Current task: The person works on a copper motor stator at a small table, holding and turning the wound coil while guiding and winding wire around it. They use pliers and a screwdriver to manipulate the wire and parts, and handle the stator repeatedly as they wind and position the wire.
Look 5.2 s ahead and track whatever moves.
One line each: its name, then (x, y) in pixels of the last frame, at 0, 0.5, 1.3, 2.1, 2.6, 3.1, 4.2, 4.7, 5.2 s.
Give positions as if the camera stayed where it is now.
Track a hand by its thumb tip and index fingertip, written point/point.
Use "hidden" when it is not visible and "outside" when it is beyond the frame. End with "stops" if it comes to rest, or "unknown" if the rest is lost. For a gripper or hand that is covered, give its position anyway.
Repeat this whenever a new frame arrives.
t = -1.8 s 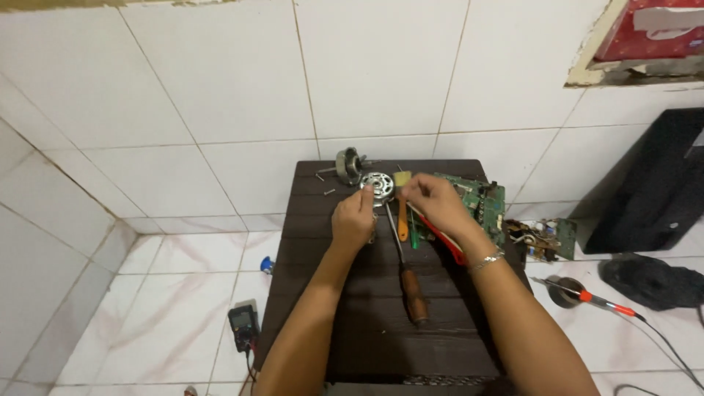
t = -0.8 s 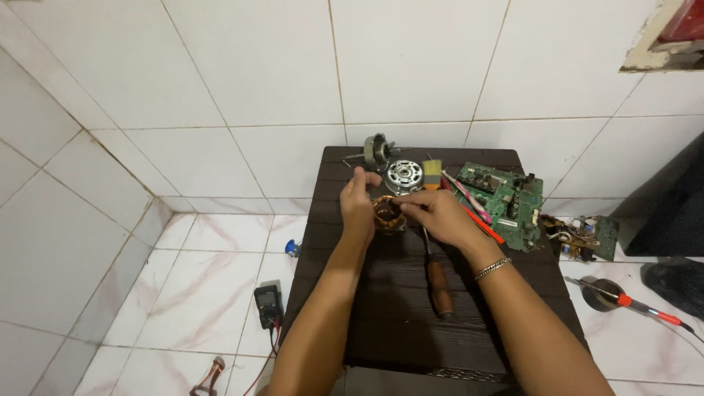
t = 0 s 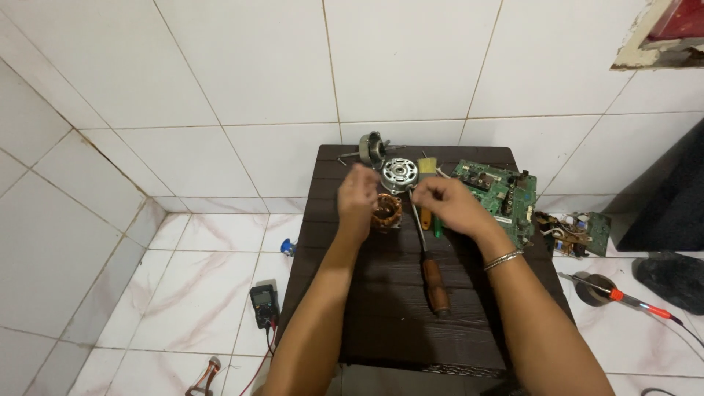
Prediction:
thin copper wire: (396, 190) (399, 180) (396, 191) (386, 180) (387, 192) (384, 199) (393, 198) (406, 181) (383, 193)
left hand: (372, 180)/(379, 182) (378, 170)/(383, 186) (360, 171)/(373, 183) (378, 170)/(396, 166) (372, 167)/(394, 167) (357, 166)/(380, 184) (348, 170)/(363, 186) (393, 180)/(392, 201) (363, 170)/(392, 176)
right hand: (416, 200)/(412, 202) (419, 182)/(417, 179) (418, 198)/(413, 196) (390, 197)/(386, 181) (387, 206)/(389, 204) (388, 216)/(388, 215) (412, 207)/(410, 208) (423, 184)/(425, 189) (397, 202)/(388, 197)

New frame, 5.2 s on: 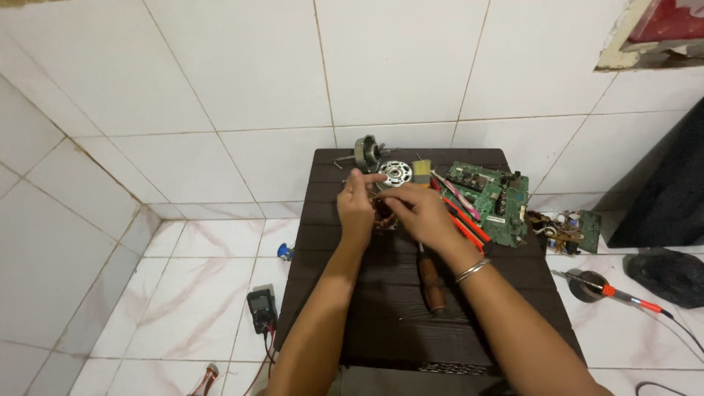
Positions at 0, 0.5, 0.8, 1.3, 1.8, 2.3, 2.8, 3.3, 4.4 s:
thin copper wire: (375, 195) (377, 198) (370, 202) (373, 204) (407, 188) (398, 193) (397, 203) (407, 204) (400, 211)
left hand: (355, 173)/(384, 178) (337, 168)/(370, 177) (337, 169)/(370, 168) (337, 168)/(366, 182) (393, 189)/(398, 200) (386, 182)/(387, 198) (382, 181)/(385, 191) (409, 211)/(392, 212) (383, 197)/(380, 195)
right hand: (388, 204)/(380, 199) (388, 219)/(383, 198) (371, 219)/(370, 193) (377, 216)/(370, 212) (417, 185)/(418, 190) (411, 209)/(414, 204) (413, 217)/(412, 211) (411, 208)/(412, 201) (411, 225)/(415, 223)

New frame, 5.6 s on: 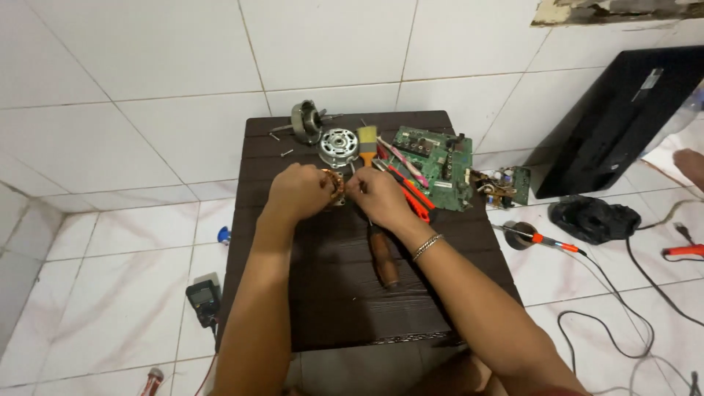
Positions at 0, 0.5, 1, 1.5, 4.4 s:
thin copper wire: (342, 187) (340, 188) (335, 173) (331, 179) hidden
left hand: (328, 186)/(319, 190) (324, 185)/(320, 190) (330, 164)/(320, 171) (324, 163)/(322, 171) (324, 178)/(324, 177)
right hand: (348, 193)/(350, 191) (350, 197)/(351, 194) (342, 180)/(335, 174) (337, 182)/(336, 180) (587, 98)/(569, 89)

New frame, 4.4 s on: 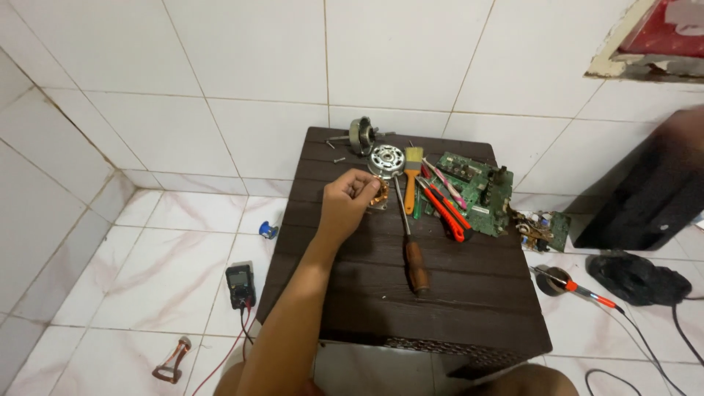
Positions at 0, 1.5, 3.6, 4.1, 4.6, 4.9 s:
copper-wound motor stator: (376, 195) (375, 191) (372, 189) (374, 191) (365, 191) (359, 186)
red utility knife: (444, 209) (444, 209) (401, 234) (410, 250) stops
left hand: (377, 185)/(377, 184) (366, 178)/(372, 182) (422, 259)/(391, 237) (394, 217)/(382, 199) (377, 208)/(372, 197) (373, 207)/(370, 196)
right hand: (643, 145)/(625, 134) (488, 86)/(479, 92) unknown

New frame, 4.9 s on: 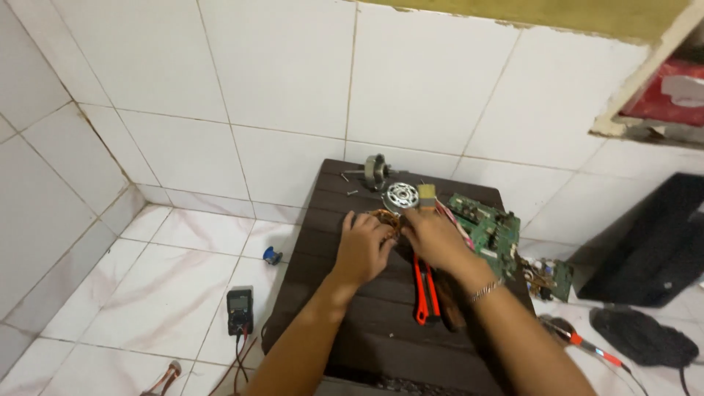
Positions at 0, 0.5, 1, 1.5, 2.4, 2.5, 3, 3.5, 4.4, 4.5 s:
copper-wound motor stator: (384, 223) (386, 225) (394, 213) (406, 232) (448, 241) (443, 244) stops
thin copper wire: hidden hidden hidden (405, 248) (418, 222) (419, 225) (419, 221) (409, 230) (416, 217) (413, 218)
left hand: (394, 245)/(392, 234) (394, 245)/(392, 238) (396, 242)/(394, 233) (394, 246)/(399, 232) (406, 225)/(408, 229) (413, 229)/(416, 229) (389, 203)/(409, 203) (386, 183)/(395, 205) (412, 198)/(426, 212) (407, 196)/(427, 205)
right hand: (409, 232)/(408, 222) (409, 246)/(406, 250) (408, 251)/(413, 254) (417, 257)/(412, 253) (430, 232)/(431, 227) (426, 232)/(425, 227) (424, 226)/(423, 220) (424, 240)/(419, 235) (422, 226)/(414, 217) (421, 229)/(416, 217)

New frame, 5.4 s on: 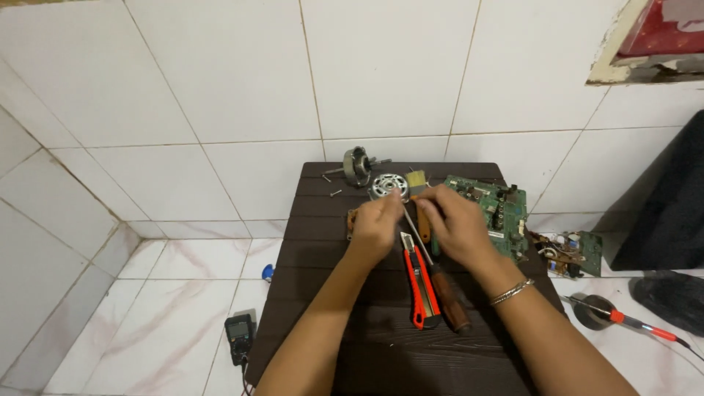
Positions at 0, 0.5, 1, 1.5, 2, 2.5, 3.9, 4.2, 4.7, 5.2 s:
thin copper wire: (407, 198) (394, 203) (387, 206) (391, 208) hidden hidden (378, 218) (384, 218) (394, 220) (408, 202)
left hand: (396, 195)/(397, 219) (378, 178)/(408, 183) (374, 178)/(403, 181) (385, 180)/(415, 187) (380, 193)/(392, 202) (369, 190)/(384, 197) (354, 182)/(380, 197) (363, 185)/(388, 193) (345, 181)/(366, 204) (391, 196)/(391, 221)
right hand: (423, 203)/(419, 199) (399, 212)/(391, 200) (389, 220)/(385, 201) (392, 221)/(390, 212) (390, 224)/(393, 225) (414, 224)/(412, 224) (388, 228)/(382, 218) (387, 230)/(382, 219) (409, 226)/(408, 226) (425, 202)/(422, 195)

